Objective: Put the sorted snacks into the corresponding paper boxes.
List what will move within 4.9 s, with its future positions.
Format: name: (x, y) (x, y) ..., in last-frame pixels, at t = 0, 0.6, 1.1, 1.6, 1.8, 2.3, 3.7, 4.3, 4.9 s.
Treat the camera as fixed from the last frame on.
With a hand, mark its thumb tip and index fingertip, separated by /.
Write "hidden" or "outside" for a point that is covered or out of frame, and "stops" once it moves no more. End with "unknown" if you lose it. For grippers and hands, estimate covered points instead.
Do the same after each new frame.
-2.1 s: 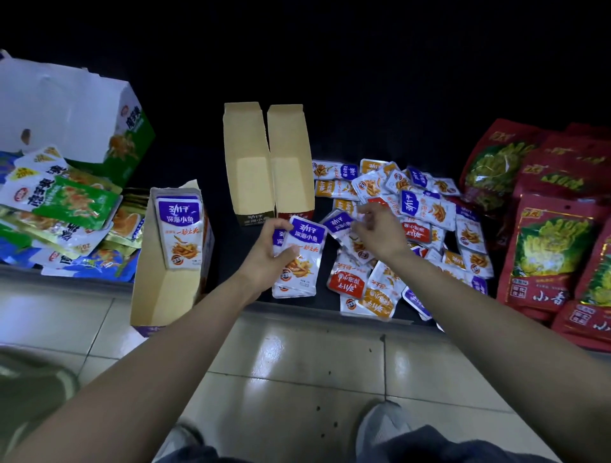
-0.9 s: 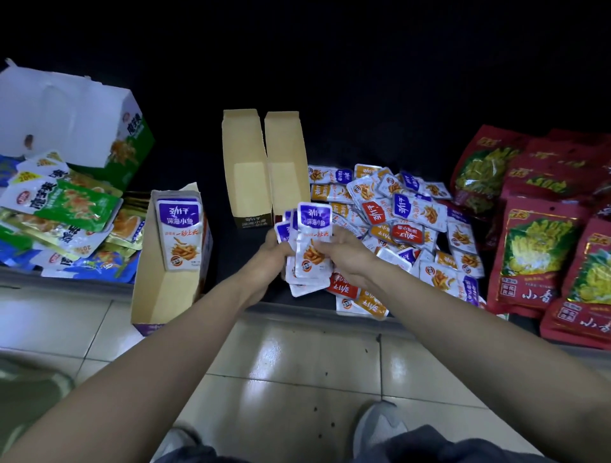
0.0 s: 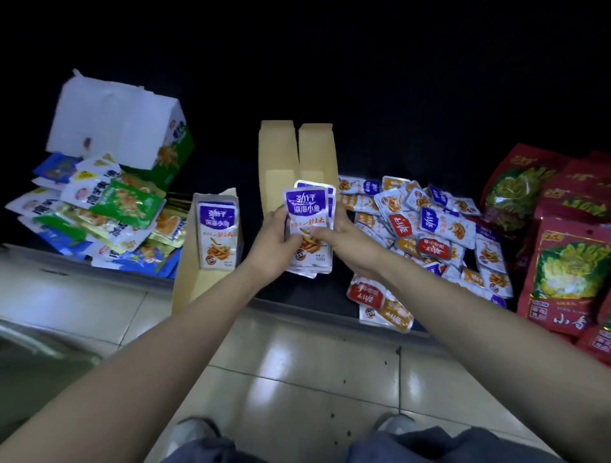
stack of purple snack packets: (310, 229) (222, 224) (216, 245) (215, 253) (216, 260) (214, 265) stops
stack of purple snack packets: hidden hidden hidden hidden hidden hidden (364, 253) (384, 263) (399, 276)
left hand: (304, 233)/(304, 210) (195, 248)/(186, 223) (195, 248)/(184, 210) (203, 247)/(185, 207) (202, 248)/(186, 207) (280, 217)/(294, 200) (367, 258)/(361, 230) (384, 267)/(398, 260) (396, 280)/(411, 274)
right hand: (306, 229)/(315, 204) (216, 225)/(240, 205) (223, 235)/(241, 203) (221, 238)/(229, 188) (223, 240)/(228, 192) (320, 217)/(313, 206) (405, 254)/(401, 236) (431, 300)/(436, 263) (433, 308)/(447, 259)

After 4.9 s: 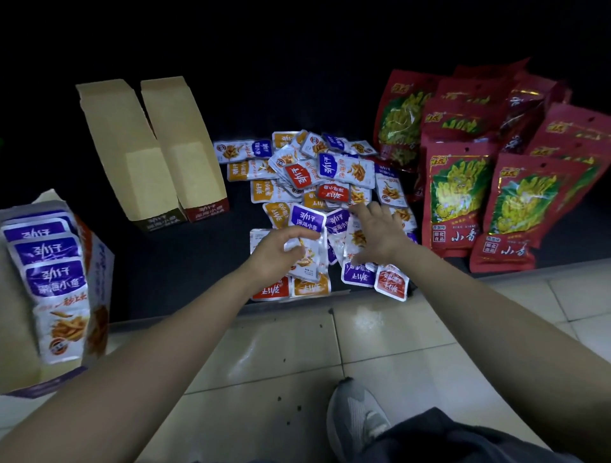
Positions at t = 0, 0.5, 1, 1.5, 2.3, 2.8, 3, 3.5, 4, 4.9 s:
stack of purple snack packets: (305, 241) (276, 227) (282, 223) (283, 224) (272, 226) (202, 220) (104, 224) (47, 285) (57, 320) (56, 326)
purple snack packet: hidden (344, 176) (286, 221) (286, 224) hidden hidden hidden hidden hidden hidden
purple snack packet: hidden (350, 251) (350, 251) (340, 241) (284, 224) (176, 237) outside hidden hidden hidden
left hand: (303, 245)/(318, 234) (272, 232)/(274, 200) (286, 233)/(262, 203) (282, 234)/(263, 195) (257, 228)/(271, 215) (187, 216)/(162, 197) (69, 220)/(38, 194) outside (7, 296)/outside (272, 263)/(282, 251)
right hand: (349, 261)/(353, 207) (354, 173)/(366, 178) (319, 226)/(316, 216) (335, 257)/(337, 200) (307, 197)/(312, 191) (212, 213)/(210, 200) (105, 228)/(87, 209) (36, 297)/(55, 253) (62, 305)/(78, 219) (323, 242)/(329, 215)

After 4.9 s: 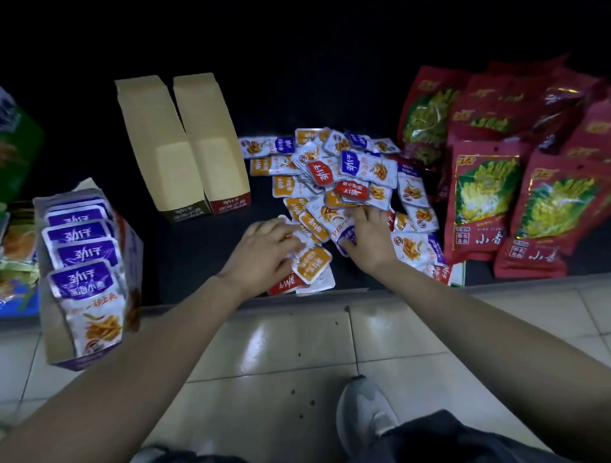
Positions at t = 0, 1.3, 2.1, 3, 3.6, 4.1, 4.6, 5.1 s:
stack of purple snack packets: hidden (290, 217) (295, 222) (284, 223) (277, 226) (318, 220) (329, 222) (328, 221)
purple snack packet: hidden hidden (349, 173) (331, 193) (329, 187) (320, 219) (333, 220) (332, 219)
purple snack packet: (411, 186) (411, 186) (411, 186) (411, 186) (411, 186) (411, 186) (398, 192) (410, 162)
left hand: (292, 258)/(302, 246) (288, 214)/(279, 205) (292, 212)/(287, 201) (281, 212)/(262, 181) (271, 214)/(262, 190) (320, 214)/(296, 178) (332, 214)/(313, 181) (331, 214)/(313, 179)
right hand: (342, 240)/(349, 213) (341, 204)/(354, 176) (299, 221)/(312, 211) (323, 214)/(336, 190) (331, 191)/(340, 179) (380, 195)/(387, 181) (386, 204)/(412, 194) (421, 169)/(422, 170)

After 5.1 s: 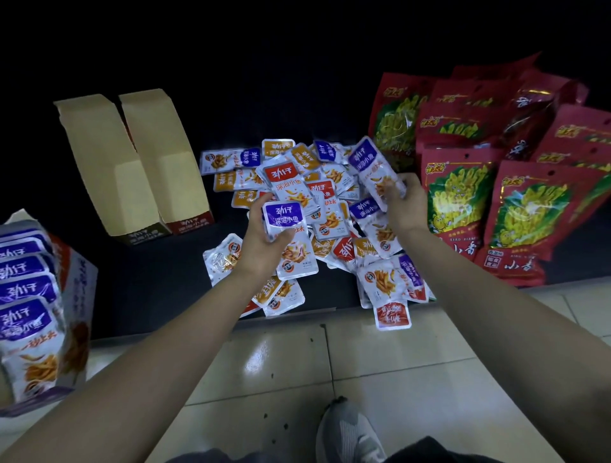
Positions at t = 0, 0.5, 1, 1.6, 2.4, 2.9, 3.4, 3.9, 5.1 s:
stack of purple snack packets: (290, 239) (279, 234) (279, 238) (248, 247) outside (13, 310) (10, 311) (13, 304) (33, 338)
purple snack packet: (376, 173) (278, 227) (278, 238) (246, 249) hidden hidden hidden hidden hidden
purple snack packet: (376, 226) (376, 226) (373, 211) (309, 183) outside hidden hidden hidden hidden
left hand: (293, 231)/(273, 195) (255, 217)/(253, 196) (269, 224)/(262, 201) (239, 231)/(235, 209) outside outside outside outside (35, 353)/outside
right hand: (388, 179)/(389, 180) (287, 239)/(300, 241) (366, 221)/(382, 207) (312, 178)/(313, 170) (6, 295)/outside (14, 329)/outside (28, 322)/(19, 237) (22, 318)/(33, 242) (45, 350)/(15, 281)

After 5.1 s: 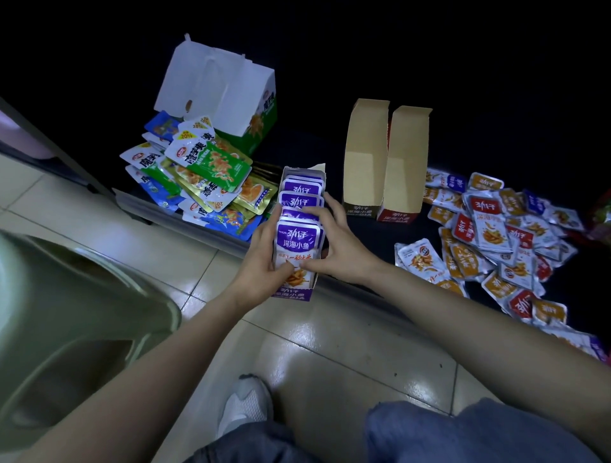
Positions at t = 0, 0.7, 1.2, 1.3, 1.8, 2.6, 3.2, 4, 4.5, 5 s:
stack of purple snack packets: hidden hidden (452, 179) (452, 179) (452, 179) (458, 177) (459, 195) (524, 218) (450, 188) (331, 224)
purple snack packet: hidden hidden (567, 209) (567, 209) (567, 209) (545, 214) (535, 233) (516, 219) hidden hidden
left hand: (299, 258)/(277, 204) (374, 211)/(388, 197) (445, 277)/(444, 257) (450, 262)/(447, 250) (451, 262)/(460, 243) (471, 206)/(463, 179) (452, 211)/(451, 196) (485, 220)/(493, 196) (380, 180)/(398, 169) (264, 256)/(267, 229)
right hand: (299, 260)/(302, 207) (400, 222)/(391, 211) (485, 278)/(481, 272) (509, 254)/(499, 256) (488, 253)/(482, 240) (513, 225)/(523, 208) (518, 243)/(527, 231) (536, 204)/(507, 204) (415, 192)/(416, 177) (300, 229)/(305, 211)

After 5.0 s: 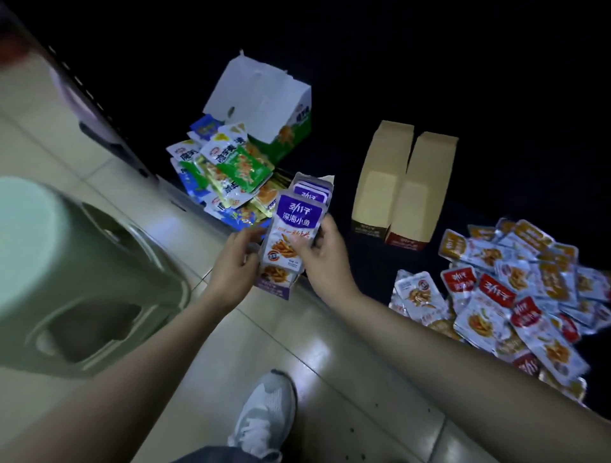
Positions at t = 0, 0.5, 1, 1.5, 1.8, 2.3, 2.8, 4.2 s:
purple paper snack box: (294, 239) (294, 239) (300, 232) (333, 184) (349, 163) stops
stack of purple snack packets: (291, 232) (280, 249) (341, 177) stops
stack of red snack packets: hidden hidden hidden hidden (460, 267) (460, 267) (466, 279) (465, 293)
left hand: (255, 254)/(266, 231) (255, 248)/(265, 229) (271, 253)/(276, 250) (306, 206)/(307, 197) (326, 185)/(331, 176) (360, 215)/(370, 202) (461, 281)/(456, 275) (466, 280)/(460, 271)
right hand: (291, 236)/(300, 219) (287, 251)/(302, 214) (296, 261)/(316, 218) (334, 213)/(348, 188) (346, 218)/(357, 190) (414, 227)/(404, 212) (470, 322)/(506, 313) (534, 286)/(547, 289)

